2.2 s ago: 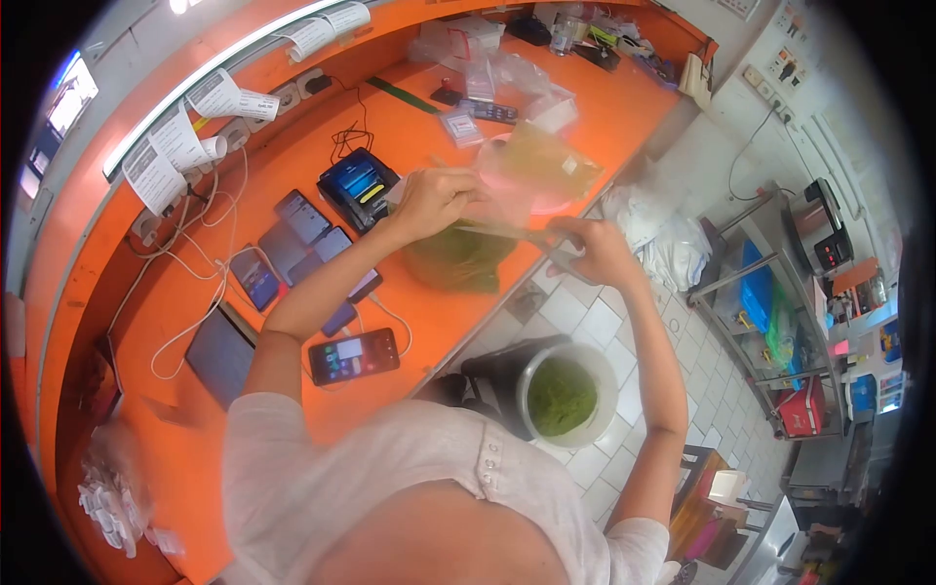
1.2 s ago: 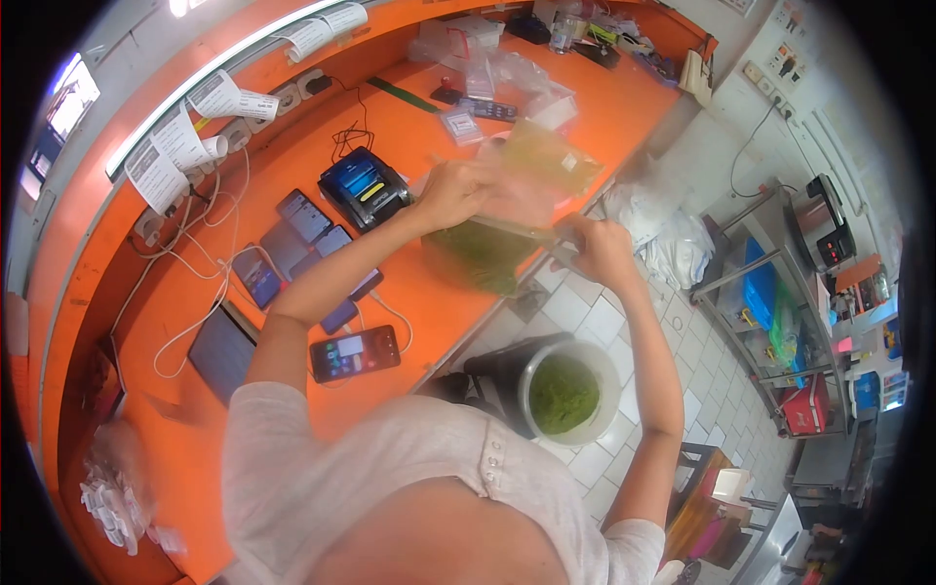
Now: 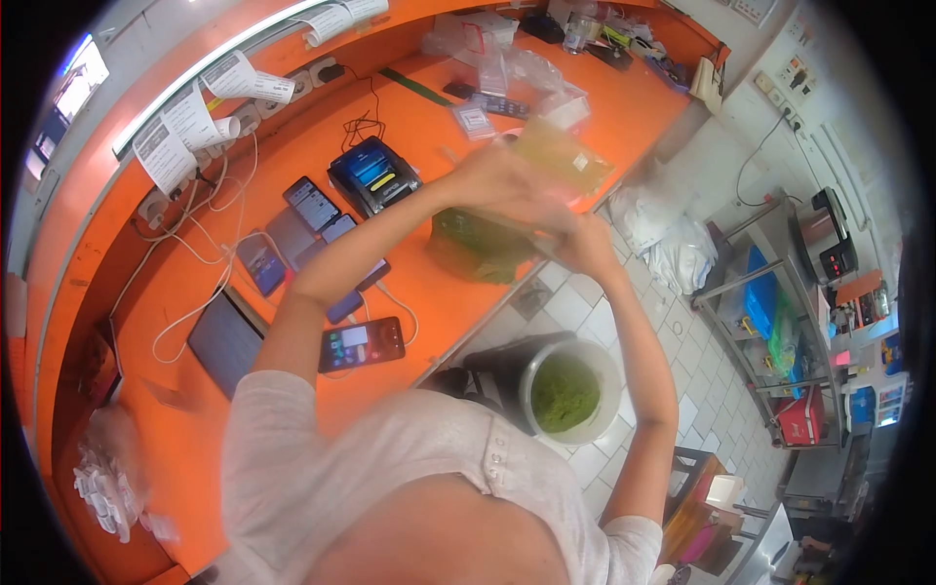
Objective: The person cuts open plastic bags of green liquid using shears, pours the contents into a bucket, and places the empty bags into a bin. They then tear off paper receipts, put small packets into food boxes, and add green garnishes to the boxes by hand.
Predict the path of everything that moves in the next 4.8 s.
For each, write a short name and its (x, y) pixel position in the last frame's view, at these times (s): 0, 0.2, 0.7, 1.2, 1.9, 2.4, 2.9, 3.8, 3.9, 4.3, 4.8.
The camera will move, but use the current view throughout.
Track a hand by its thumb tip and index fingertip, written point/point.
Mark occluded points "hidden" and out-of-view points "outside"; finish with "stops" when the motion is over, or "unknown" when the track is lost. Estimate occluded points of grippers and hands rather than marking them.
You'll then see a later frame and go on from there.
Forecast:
metal shears: (544, 238) (536, 238) (514, 224) (510, 222) (510, 213) (609, 226) (564, 218) (498, 210) stops
plastic bag of green liquid: (486, 244) (482, 241) (481, 244) (483, 241) (486, 238) (487, 237) (493, 232) (545, 353) (547, 375) (540, 397) (551, 403)
left hand: (534, 201)/(541, 190) (476, 208)/(479, 133) (466, 215)/(467, 203) (471, 214)/(474, 202) (476, 213)/(478, 205) (474, 215)/(470, 200) (474, 219)/(474, 178) (588, 318)/(572, 300) (591, 340)/(574, 332) (556, 361)/(534, 357) (564, 358)/(549, 356)
right hand: (533, 256)/(553, 224) (558, 250)/(556, 237) (524, 238)/(530, 220) (510, 247)/(526, 216) (512, 239)/(526, 208) (609, 240)/(601, 224) (531, 240)/(531, 218) (550, 380)/(542, 362) (556, 397)/(540, 381) (570, 419)/(548, 416) (579, 423)/(566, 420)

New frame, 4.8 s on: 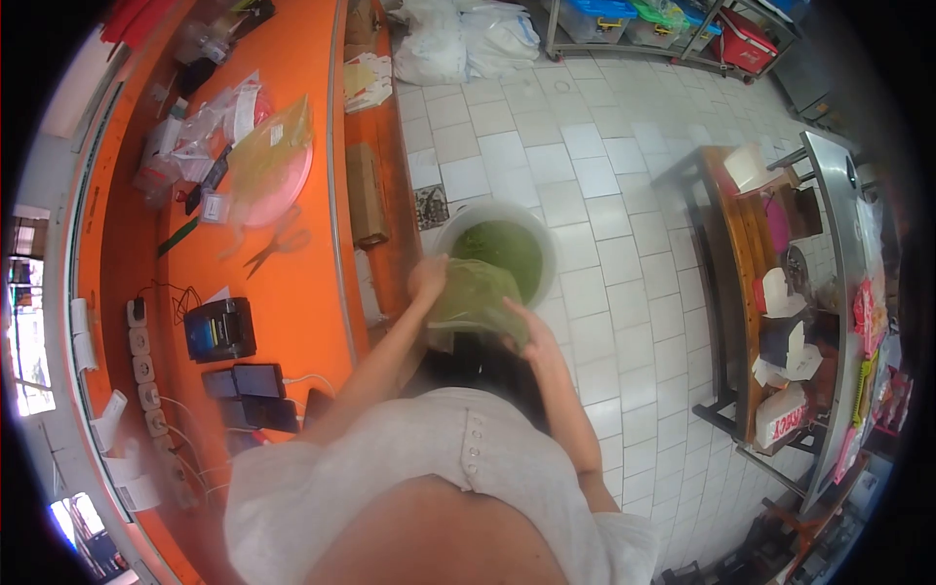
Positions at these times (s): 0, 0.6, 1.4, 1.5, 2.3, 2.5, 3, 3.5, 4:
plastic bag of green liquid: (475, 303) (483, 288) (483, 265) (485, 264) (488, 241) (489, 233) (490, 240) (486, 248) (480, 256)
left hand: (446, 256)/(440, 265) (448, 249)/(445, 259) (453, 262)/(448, 265) (451, 253)/(448, 265) (462, 242)/(460, 241) (460, 243)/(457, 248) (463, 265)/(451, 244) (457, 255)/(454, 246) (448, 249)/(457, 241)
right hand: (505, 298)/(497, 304) (528, 274)/(519, 279) (512, 257)/(506, 245) (511, 244)/(513, 242) (488, 215)/(500, 212) (509, 231)/(520, 219) (538, 236)/(546, 235) (537, 232)/(536, 229) (553, 279)/(545, 276)

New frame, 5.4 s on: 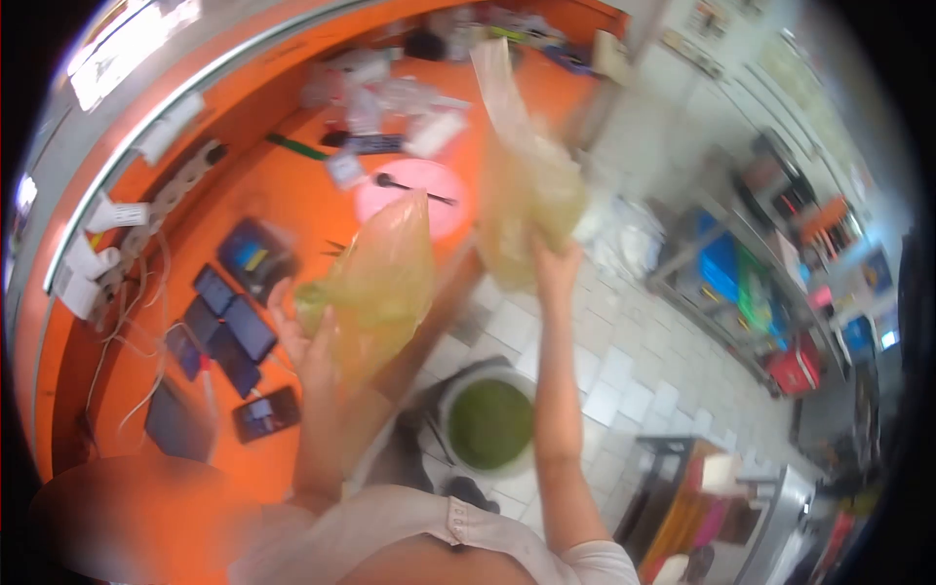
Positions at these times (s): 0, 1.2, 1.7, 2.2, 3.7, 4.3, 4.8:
plastic bag of green liquid: (373, 292) outside outside (109, 556) hidden hidden hidden
empty green-stained plastic bag: (526, 202) outside outside (110, 556) hidden hidden hidden
left hand: (333, 310)/(290, 282) outside outside unknown
right hand: (533, 224)/(528, 227) outside outside (101, 546)/(100, 549) outside (724, 519)/(714, 497) (770, 425)/(757, 416)

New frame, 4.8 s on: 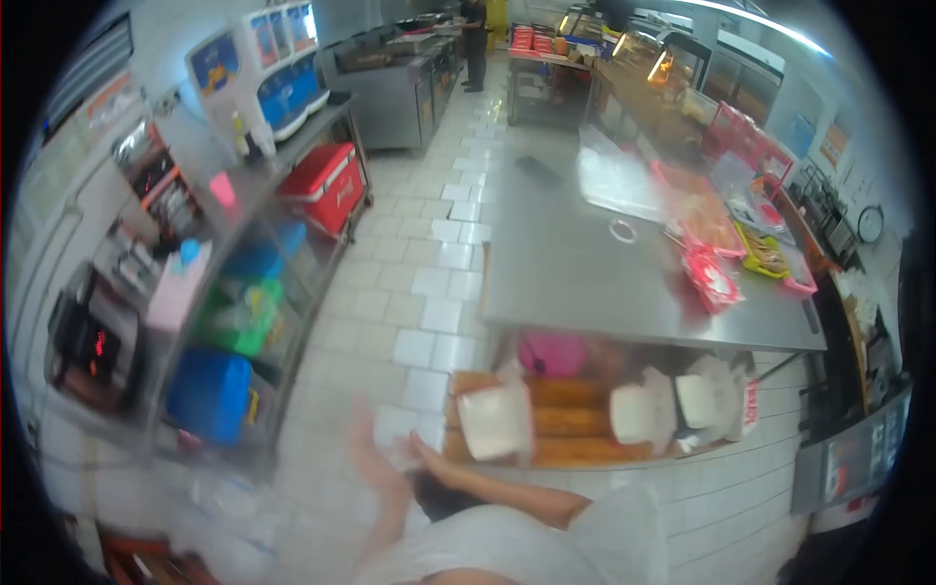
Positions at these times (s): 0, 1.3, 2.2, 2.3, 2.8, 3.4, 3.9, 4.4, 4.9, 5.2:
brown paper rice box: hidden (543, 27) (626, 92) (628, 94) (634, 96) (634, 104) stops
brown paper rice box: hidden (555, 35) (647, 111) (650, 112) (652, 116) (636, 72) (636, 72) hidden hidden hidden
left hand: (386, 450)/(378, 412) (490, 89)/(488, 78) (622, 102)/(617, 93) (627, 104)/(620, 94) (630, 106)/(626, 97) (619, 69)/(625, 74) (597, 50)/(599, 51) (614, 60)/(614, 59) (645, 34)/(647, 34) (664, 28)/(663, 26)
right hand: (412, 433)/(398, 438) (499, 63)/(481, 66) (640, 118)/(658, 120) (643, 120)/(659, 124) (645, 123)/(651, 129) (617, 67)/(625, 66) (630, 62)/(629, 60) (671, 33)/(672, 33) stops

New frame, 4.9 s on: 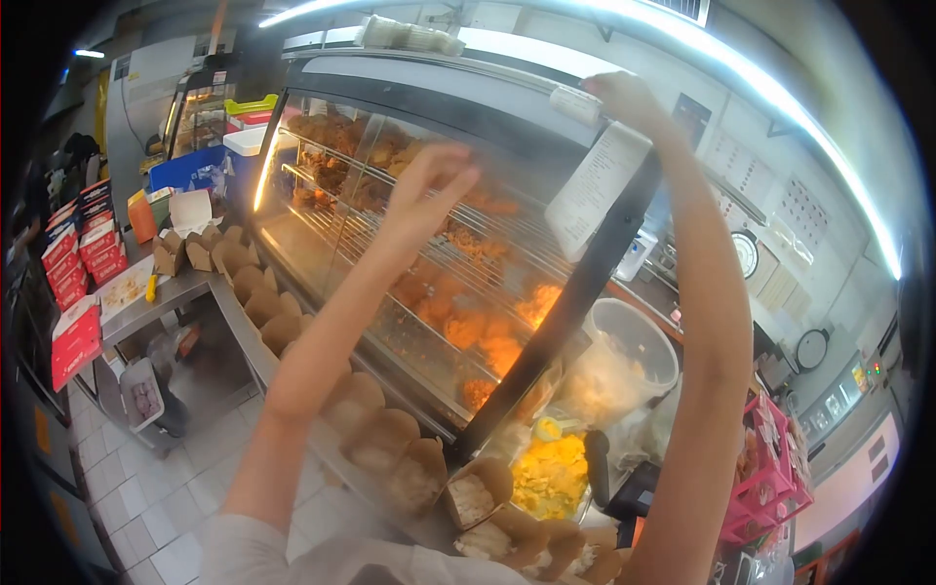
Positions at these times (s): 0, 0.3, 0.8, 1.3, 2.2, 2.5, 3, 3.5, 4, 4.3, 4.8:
curled paper receipt: (575, 104) (564, 110) (552, 137) (537, 143) (560, 140) (549, 148) (546, 144) stops
left hand: (475, 175)/(467, 159) (568, 100)/(530, 79) (543, 157)/(519, 142) (511, 186)/(511, 195) (546, 148)/(535, 163) (530, 179)/(518, 186) (522, 173)/(504, 163) (517, 150)/(503, 167) (469, 208)/(469, 214) (317, 413)/(373, 351) (401, 547)/(338, 507)
right hand: (590, 89)/(584, 85) (578, 112)/(581, 105) (577, 116)/(580, 105) (579, 118)/(579, 108) (583, 121)/(577, 106) (576, 122)/(577, 109) (572, 121)/(579, 103) (572, 121)/(578, 101) (590, 77)/(597, 63) (369, 471)/(349, 400) (386, 584)/(319, 490)

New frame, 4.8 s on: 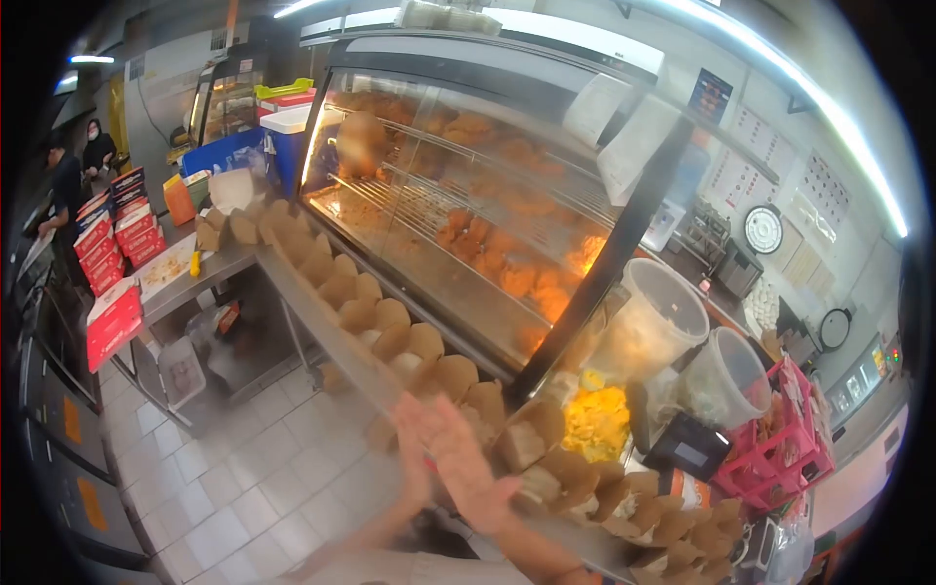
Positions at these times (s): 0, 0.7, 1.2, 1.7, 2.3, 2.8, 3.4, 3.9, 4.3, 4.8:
stack of small dark packets: hidden hidden (793, 387) (797, 391) (794, 394) (821, 420) (704, 563) (685, 567) stops
small dark packet: hidden hidden hidden hidden hidden hidden (709, 561) (731, 560) stops
small dark packet: hidden hidden hidden hidden hidden hidden hidden hidden (720, 555) (751, 530)
left hand: (474, 476)/(422, 431) (525, 542)/(530, 518) (597, 546)/(594, 538) (636, 538)/(633, 535) (635, 537)/(630, 534) (722, 500)/(721, 490) (689, 534)/(712, 543) (681, 540)/(699, 547) (686, 546)/(700, 550) (686, 547)/(700, 547)
right hand: (488, 484)/(414, 404) (737, 522)/(716, 478) (786, 402)/(794, 400) (788, 409)/(789, 413) (792, 410)/(792, 409) (835, 423)/(833, 421) (716, 568)/(724, 551) (733, 563)/(739, 556) (724, 559)/(726, 553) (697, 570)/(699, 565)

